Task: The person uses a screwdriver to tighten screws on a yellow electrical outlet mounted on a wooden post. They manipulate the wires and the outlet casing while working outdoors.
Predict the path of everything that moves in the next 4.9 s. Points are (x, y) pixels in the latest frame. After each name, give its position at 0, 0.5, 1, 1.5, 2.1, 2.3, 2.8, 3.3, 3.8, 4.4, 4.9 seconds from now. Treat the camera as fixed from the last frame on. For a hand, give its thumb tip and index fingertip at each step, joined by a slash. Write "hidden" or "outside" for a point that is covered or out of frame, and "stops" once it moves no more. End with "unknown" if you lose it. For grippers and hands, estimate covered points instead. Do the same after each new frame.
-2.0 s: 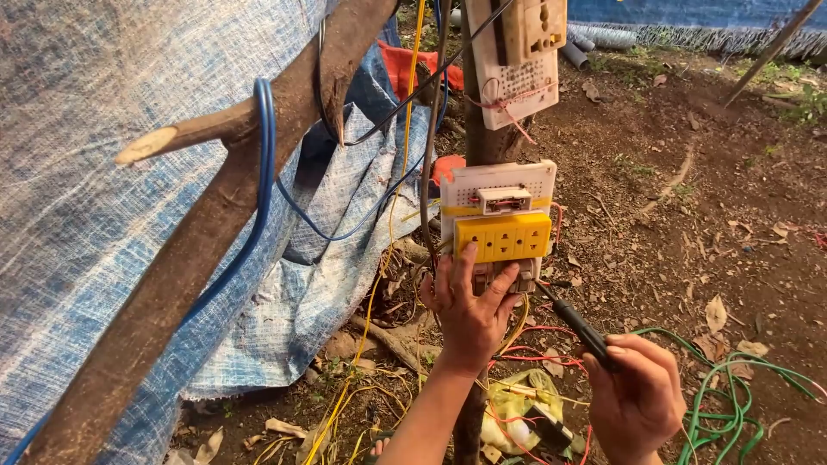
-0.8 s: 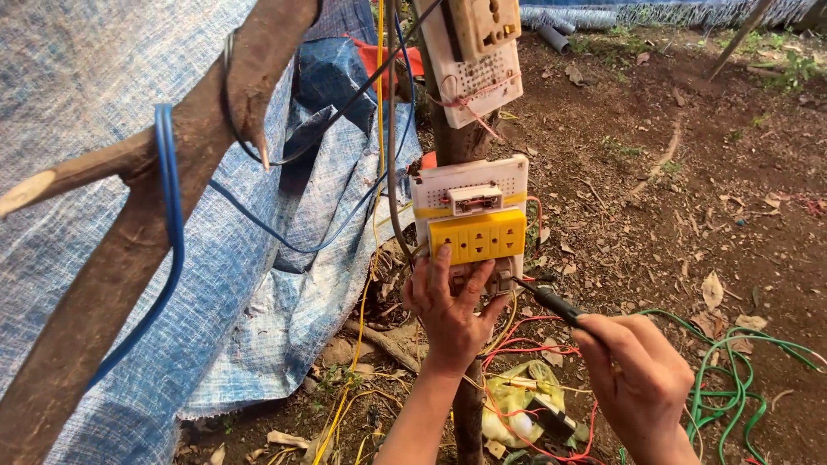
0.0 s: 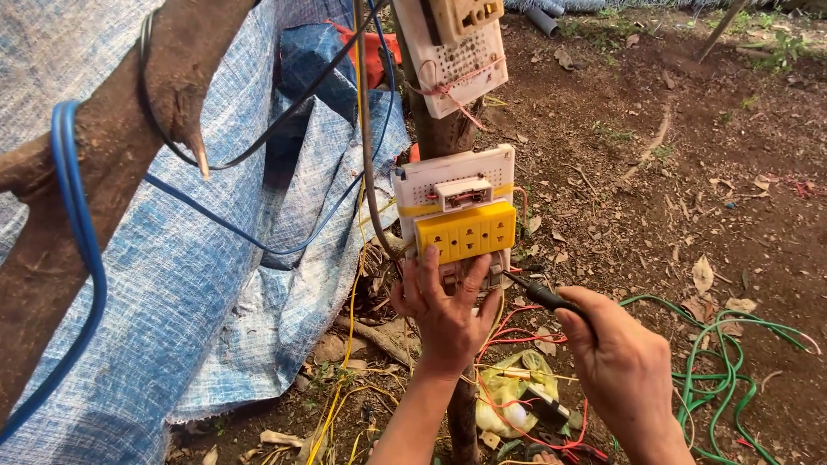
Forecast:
right hand: (564, 316)/(565, 290) (565, 319)/(565, 311) (560, 314)/(570, 295) (572, 306)/(570, 282) (578, 308)/(583, 293) (575, 302)/(581, 283) (570, 307)/(571, 294) (561, 316)/(558, 303) (576, 324)/(552, 312) (554, 313)/(566, 296) (566, 303)/(567, 281)

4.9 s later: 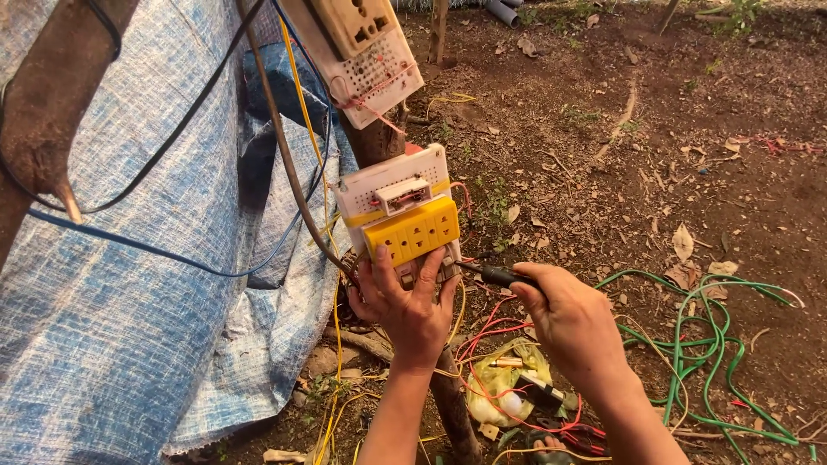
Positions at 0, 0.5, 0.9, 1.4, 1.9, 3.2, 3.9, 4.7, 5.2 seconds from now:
right hand: (517, 288)/(520, 266) (518, 298)/(502, 289) (518, 285)/(533, 268) (520, 287)/(521, 282) (519, 280)/(530, 272) (515, 294)/(508, 279) (517, 273)/(505, 257) (513, 281)/(503, 262) (505, 292)/(493, 257)

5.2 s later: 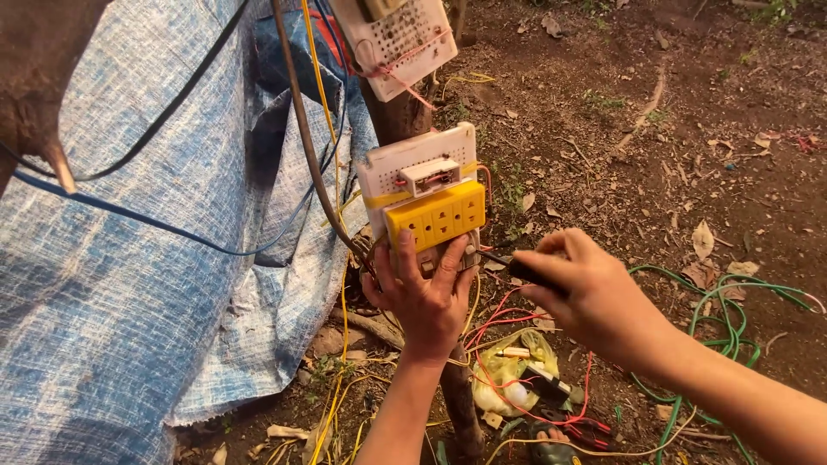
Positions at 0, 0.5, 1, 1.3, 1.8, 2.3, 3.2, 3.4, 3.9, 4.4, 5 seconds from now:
black-handled screwdriver: (525, 270) (512, 265) (525, 266) (512, 265) (527, 265) (513, 263) (542, 268) stops
left hand: (474, 260)/(456, 239) (472, 261)/(461, 239) (474, 263)/(463, 242) (473, 262)/(461, 240) (473, 264)/(463, 240) (474, 261)/(462, 240) (508, 257)/(510, 249) (507, 257)/(509, 248) (520, 261)/(517, 248) (513, 261)/(511, 246) (514, 261)/(511, 242)
right hand: (525, 295)/(514, 256) (545, 288)/(514, 255) (535, 279)/(528, 272) (544, 285)/(520, 261) (530, 275)/(524, 263) (550, 281)/(517, 252) (570, 286)/(566, 296) (569, 284)/(567, 261) (573, 284)/(561, 263) (586, 285)/(559, 263) (582, 288)/(564, 265)

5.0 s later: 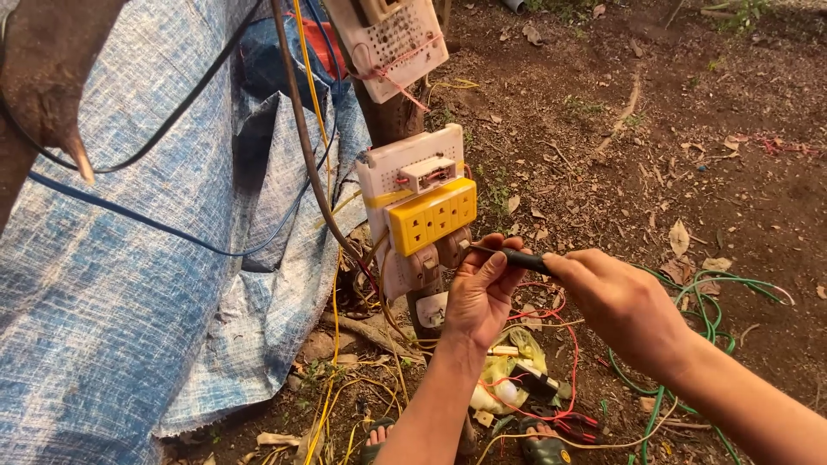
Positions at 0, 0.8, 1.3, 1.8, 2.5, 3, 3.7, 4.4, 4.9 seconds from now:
right hand: (567, 281)/(550, 258) (554, 282)/(543, 257) (548, 285)/(544, 255) (566, 284)/(557, 262) (554, 284)/(541, 257) (561, 280)/(547, 257) (565, 287)/(537, 267) (557, 289)/(553, 246) (550, 283)/(538, 256)

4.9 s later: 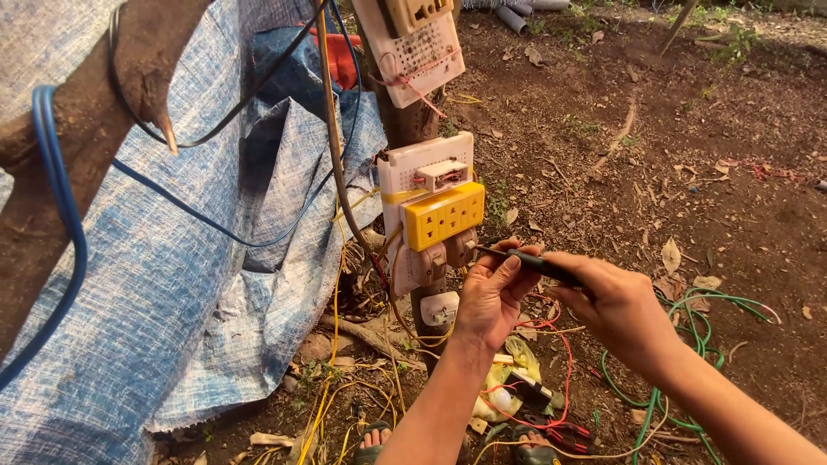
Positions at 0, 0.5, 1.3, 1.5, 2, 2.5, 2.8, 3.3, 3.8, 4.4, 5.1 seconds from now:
black-handled screwdriver: (531, 264) (533, 262) (537, 263) (536, 263) (529, 264) (530, 260) (525, 266) (530, 266) (525, 275) (509, 282) (506, 278)
left hand: (517, 258)/(514, 244) (516, 257)/(513, 241) (517, 259)/(511, 237) (517, 259)/(510, 236) (506, 255)/(503, 235) (506, 253)/(502, 233) (501, 252)/(500, 234) (505, 254)/(502, 235) (506, 265)/(511, 254) (498, 271)/(502, 264) (499, 271)/(505, 263)
right hand: (553, 283)/(543, 257) (556, 280)/(546, 254) (558, 276)/(550, 264) (556, 281)/(546, 264) (557, 283)/(538, 261) (554, 280)/(541, 254) (566, 288)/(534, 270) (547, 286)/(537, 269) (555, 294)/(540, 265) (531, 313)/(521, 272) (554, 296)/(520, 272)

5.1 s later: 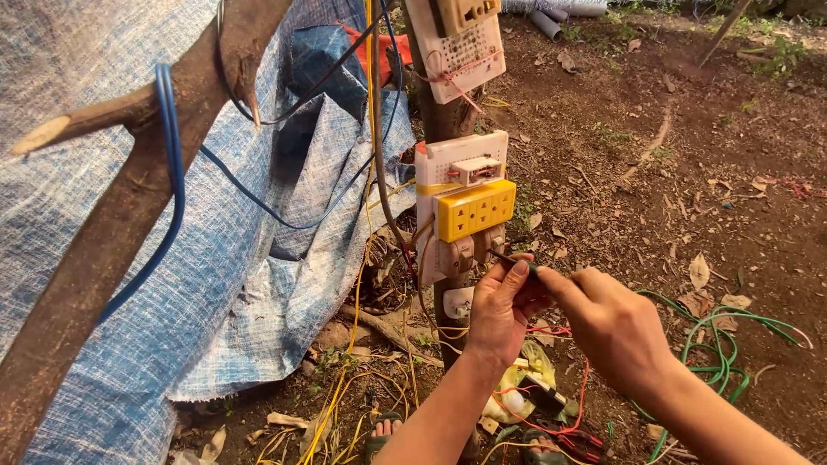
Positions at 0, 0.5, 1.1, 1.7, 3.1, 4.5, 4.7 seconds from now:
black-handled screwdriver: (531, 274) (536, 274) (536, 274) (541, 274) (555, 274) (560, 258) (558, 257)
left hand: (524, 266)/(530, 260) (525, 268)/(531, 258) (523, 265)/(527, 256) (519, 265)/(529, 260) (542, 263)/(548, 259) (531, 250)/(532, 239) (529, 249)/(530, 239)
right hand: (578, 295)/(546, 269) (554, 298)/(555, 267) (554, 299)/(551, 264) (558, 300)/(562, 271) (568, 295)/(567, 266) (592, 271)/(583, 256) (587, 272)/(576, 263)

